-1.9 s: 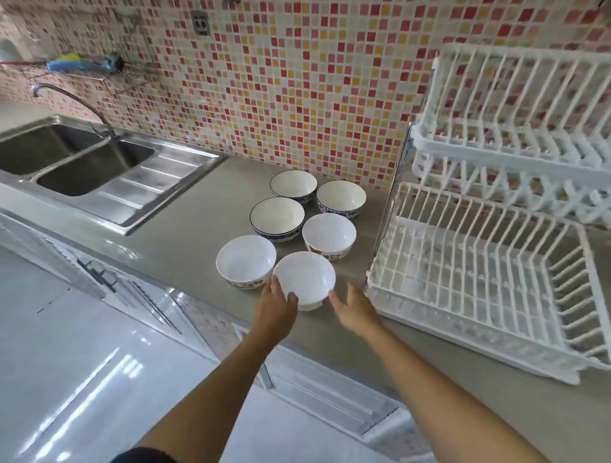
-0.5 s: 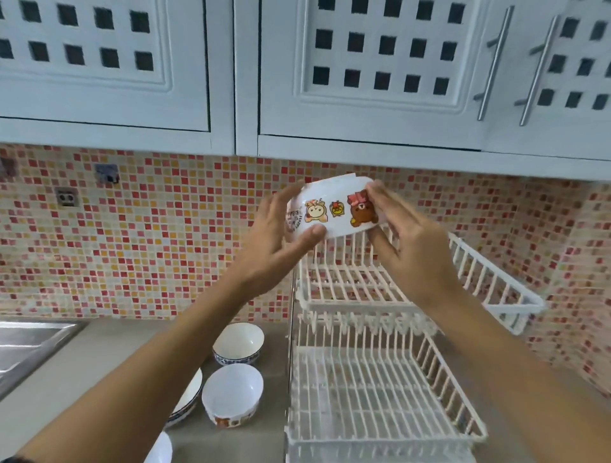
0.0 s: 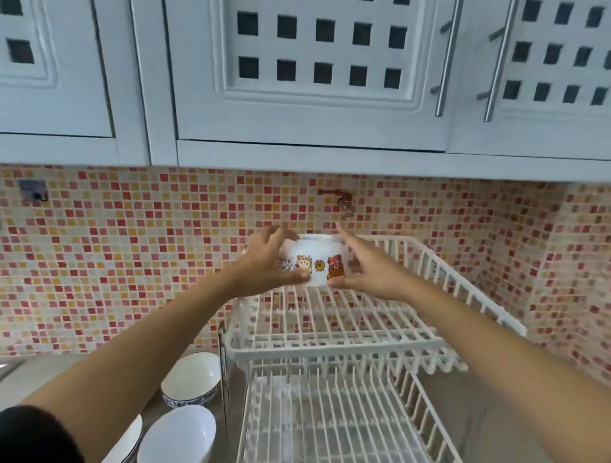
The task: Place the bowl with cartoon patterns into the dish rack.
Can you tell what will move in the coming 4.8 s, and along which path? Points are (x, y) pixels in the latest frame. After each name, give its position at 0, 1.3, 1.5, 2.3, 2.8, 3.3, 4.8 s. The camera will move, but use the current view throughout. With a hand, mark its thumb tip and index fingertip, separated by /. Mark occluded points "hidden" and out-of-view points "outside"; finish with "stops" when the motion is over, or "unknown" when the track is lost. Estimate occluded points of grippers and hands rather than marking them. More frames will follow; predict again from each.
white bowl with cartoon bears: (316, 260) (299, 305) stops
white bowl with cartoon bears: outside outside outside outside outside (208, 260) (312, 268)
left hand: (311, 280)/(299, 241) (147, 265)/(143, 248) (32, 373)/(18, 354) outside outside/(11, 315) (224, 280)/(222, 211) (307, 288)/(301, 247)
right hand: (323, 286)/(331, 224) (163, 262)/(171, 220) (62, 359)/(87, 321) outside (50, 377)/(115, 295) (248, 301)/(234, 217) (326, 286)/(318, 249)

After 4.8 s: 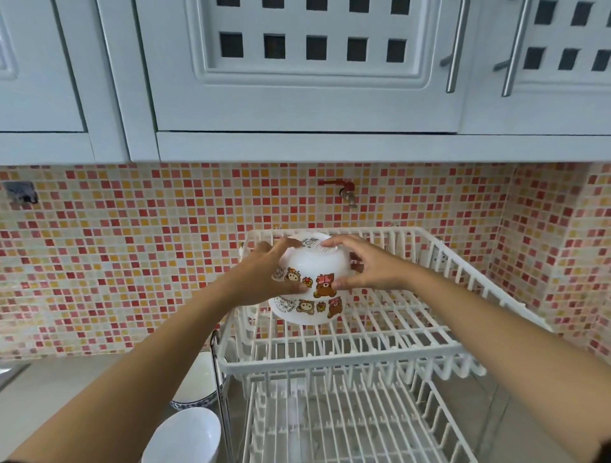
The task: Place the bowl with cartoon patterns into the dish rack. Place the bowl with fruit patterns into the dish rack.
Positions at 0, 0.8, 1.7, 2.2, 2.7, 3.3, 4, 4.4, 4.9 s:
white bowl with cartoon bears: (313, 267) (308, 282) (294, 284) stops
white bowl with fruit and bear pattern: (182, 438) (182, 438) (182, 438) (180, 448) (178, 437) (65, 350) (330, 242) (366, 261) (341, 280)
left hand: (308, 289)/(301, 244) (301, 279)/(293, 240) (81, 451)/(82, 437) outside outside (8, 358)/(25, 323) (260, 213)/(285, 220) (311, 259)/(296, 255) (304, 215)/(301, 214)
right hand: (328, 286)/(319, 246) (329, 294)/(319, 246) (140, 432)/(160, 391) (197, 434)/(223, 430) (204, 456)/(215, 431) (107, 316)/(121, 322) (345, 300)/(350, 228) (372, 303)/(383, 224) (355, 326)/(359, 244)

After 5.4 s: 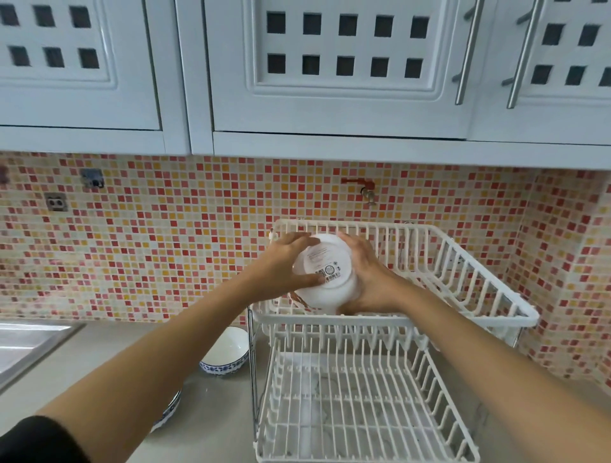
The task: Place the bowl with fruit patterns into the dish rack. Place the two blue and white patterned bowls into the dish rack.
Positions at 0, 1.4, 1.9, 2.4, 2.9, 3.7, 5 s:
blue and white bowl with dark patterned band: (166, 411) (166, 411) (163, 404) (150, 394) (125, 332) (400, 208) (409, 280)
left hand: (327, 278)/(319, 238) (86, 400)/(77, 378) (119, 401)/(105, 400) (88, 408)/(101, 394) outside/(52, 326) (395, 227)/(368, 174) (422, 296)/(397, 256)
right hand: (334, 314)/(339, 230) (128, 378)/(152, 354) (168, 395)/(190, 387) (163, 393)/(166, 377) (142, 328)/(137, 290) (436, 220)/(444, 154) (443, 304)/(415, 252)

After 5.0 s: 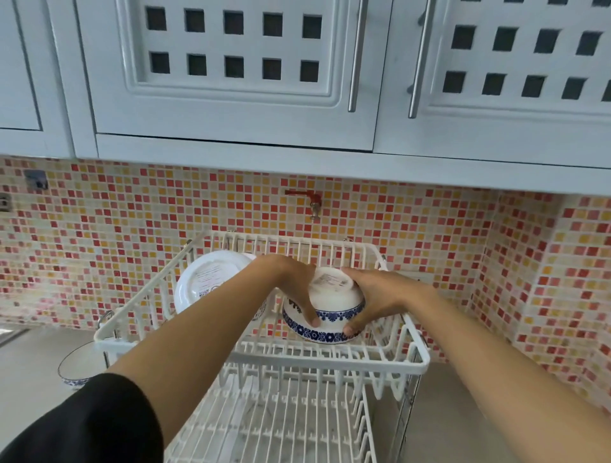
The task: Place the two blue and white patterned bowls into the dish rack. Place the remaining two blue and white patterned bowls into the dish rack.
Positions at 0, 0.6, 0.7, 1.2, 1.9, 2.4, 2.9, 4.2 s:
blue and white floral bowl: (83, 366) (83, 366) (83, 366) (83, 366) (83, 366) (135, 354) (103, 371) (31, 218)
left hand: (321, 326)/(316, 277) (297, 256)/(306, 218) (268, 233)/(282, 202) (10, 272)/(33, 242) (46, 389)/(48, 391) (129, 373)/(124, 384) (82, 390)/(94, 385) outside/(95, 180)
right hand: (342, 337)/(333, 274) (323, 296)/(331, 244) (302, 275)/(314, 230) (47, 281)/(87, 236) (124, 369)/(152, 370) unknown

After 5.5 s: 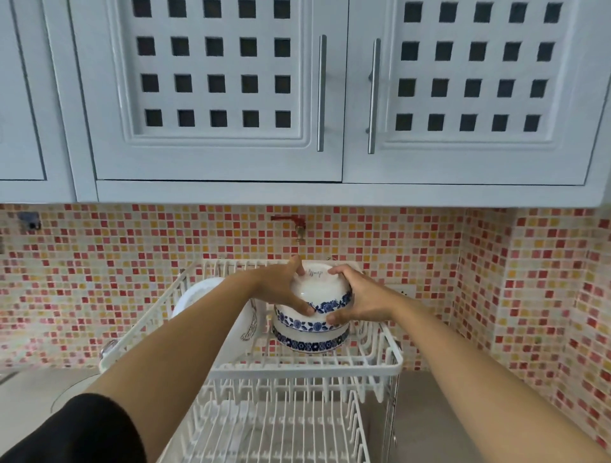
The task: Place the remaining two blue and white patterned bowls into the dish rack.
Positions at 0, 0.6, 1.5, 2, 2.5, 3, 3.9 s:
blue and white floral bowl: (315, 297) (311, 308) (305, 310) stops
blue and white floral bowl: (72, 394) (72, 394) (72, 394) (72, 394) (72, 394) (85, 396) (23, 411)
left hand: (314, 314)/(305, 275) (313, 325)/(302, 279) (162, 260)/(173, 250) outside outside (61, 404)/(51, 405) outside
right hand: (323, 322)/(326, 271) (322, 331)/(322, 282) (182, 265)/(198, 249) outside/(34, 338) (56, 403)/(99, 381) (105, 389)/(131, 388) (55, 415)/(64, 397)

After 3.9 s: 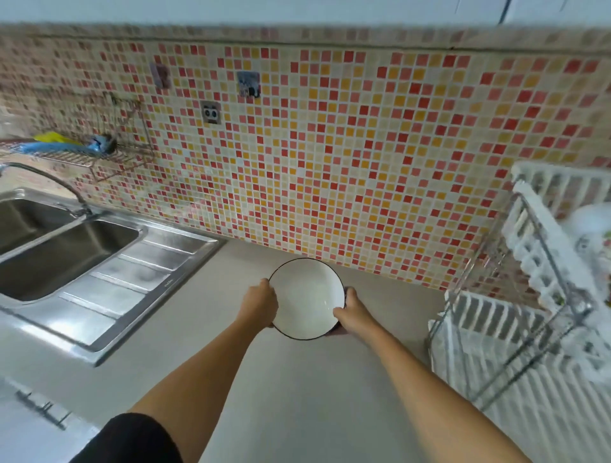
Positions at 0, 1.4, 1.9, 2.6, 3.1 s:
blue and white floral bowl: (305, 298) hidden outside outside outside

